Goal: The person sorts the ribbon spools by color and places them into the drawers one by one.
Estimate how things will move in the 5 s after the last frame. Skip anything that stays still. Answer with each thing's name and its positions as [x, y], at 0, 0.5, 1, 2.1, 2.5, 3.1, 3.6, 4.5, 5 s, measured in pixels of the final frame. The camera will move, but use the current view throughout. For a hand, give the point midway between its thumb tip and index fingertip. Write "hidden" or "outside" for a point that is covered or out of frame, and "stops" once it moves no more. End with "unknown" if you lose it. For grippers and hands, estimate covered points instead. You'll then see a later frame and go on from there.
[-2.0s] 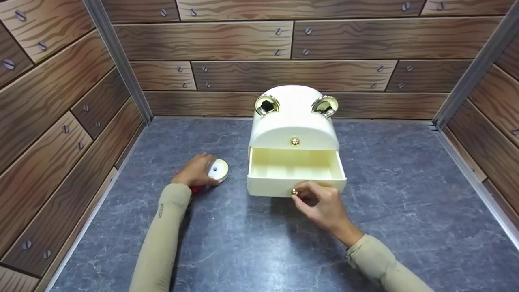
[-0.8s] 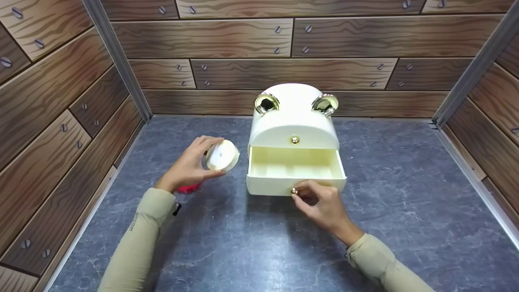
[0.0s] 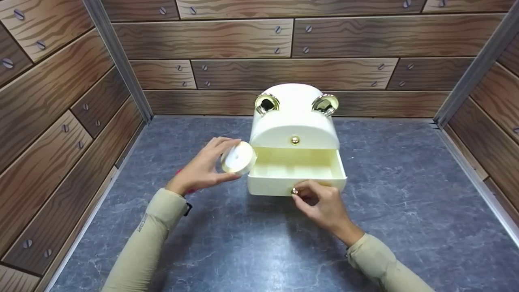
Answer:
cream ribbon spool: [238, 158] [249, 159] [258, 159] [271, 169] [271, 169] [271, 169] [271, 169] [271, 169] hidden
cream rectangular drawer with gold knob: [296, 179] [296, 179] [296, 179] [296, 179] [296, 179] [296, 179] [296, 179] [296, 172] [294, 166]
left hand: [250, 163] [259, 163] [267, 167] [269, 166] [263, 145] [271, 119] stops
right hand: [301, 196] [300, 196] [301, 196] [300, 196] [300, 196] [300, 196] [301, 196] [301, 187] [299, 179]

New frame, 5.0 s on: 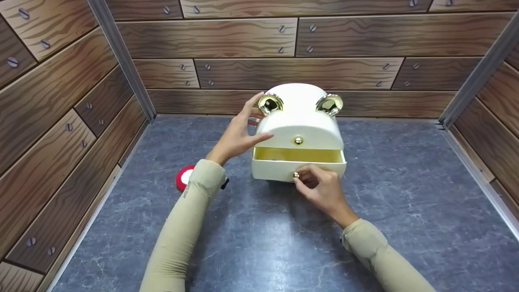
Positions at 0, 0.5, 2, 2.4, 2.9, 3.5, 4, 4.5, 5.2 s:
right hand: [302, 179] [301, 173] [301, 166] [300, 166] [305, 170] [300, 183] stops

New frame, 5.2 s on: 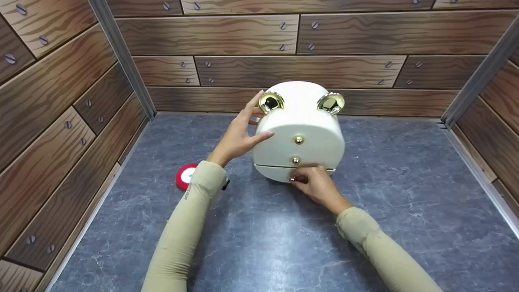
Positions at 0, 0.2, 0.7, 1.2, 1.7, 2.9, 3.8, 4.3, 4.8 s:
cream round-bottomed drawer with gold knob: [292, 174] [293, 175] [294, 178] [294, 183] [295, 187] stops
left hand: [276, 118] [276, 118] [276, 118] [277, 118] [276, 118] [276, 118] [218, 161] [206, 177] [201, 180]
right hand: [297, 184] [297, 186] [297, 193] [298, 200] [299, 205] [300, 209] stops

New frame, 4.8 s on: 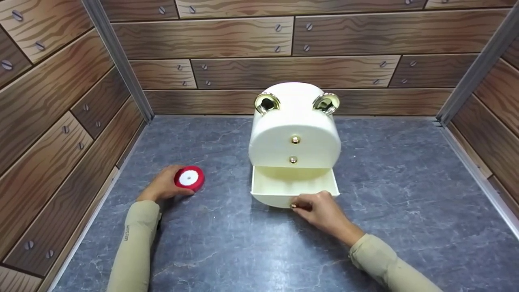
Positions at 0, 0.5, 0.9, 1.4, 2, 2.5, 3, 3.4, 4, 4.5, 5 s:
red ribbon spool: [190, 178] [190, 179] [192, 175] [202, 172] [227, 174] [246, 175] [253, 176] [255, 177] [260, 177] [271, 181] [289, 180]
left hand: [200, 182] [199, 183] [203, 179] [214, 177] [238, 178] [256, 180] [262, 181] [264, 180] [266, 181] [267, 182] [263, 177]

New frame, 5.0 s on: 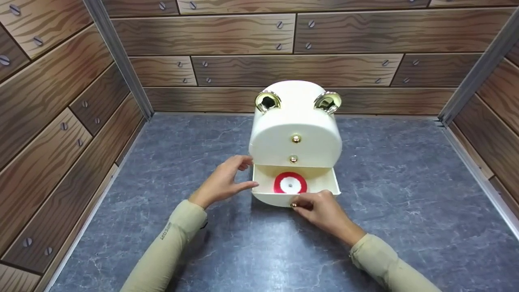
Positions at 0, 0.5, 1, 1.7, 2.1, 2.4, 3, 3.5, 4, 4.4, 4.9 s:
cream round-bottomed drawer with gold knob: [295, 190] [295, 190] [295, 190] [295, 190] [295, 188] [294, 187] [293, 182] [293, 179] [292, 176] stops
left hand: [263, 176] [255, 143] [271, 118] [277, 116] stops
right hand: [299, 209] [299, 210] [300, 209] [299, 209] [299, 206] [299, 204] [298, 198] [297, 192] [297, 189] [296, 186] [296, 184]

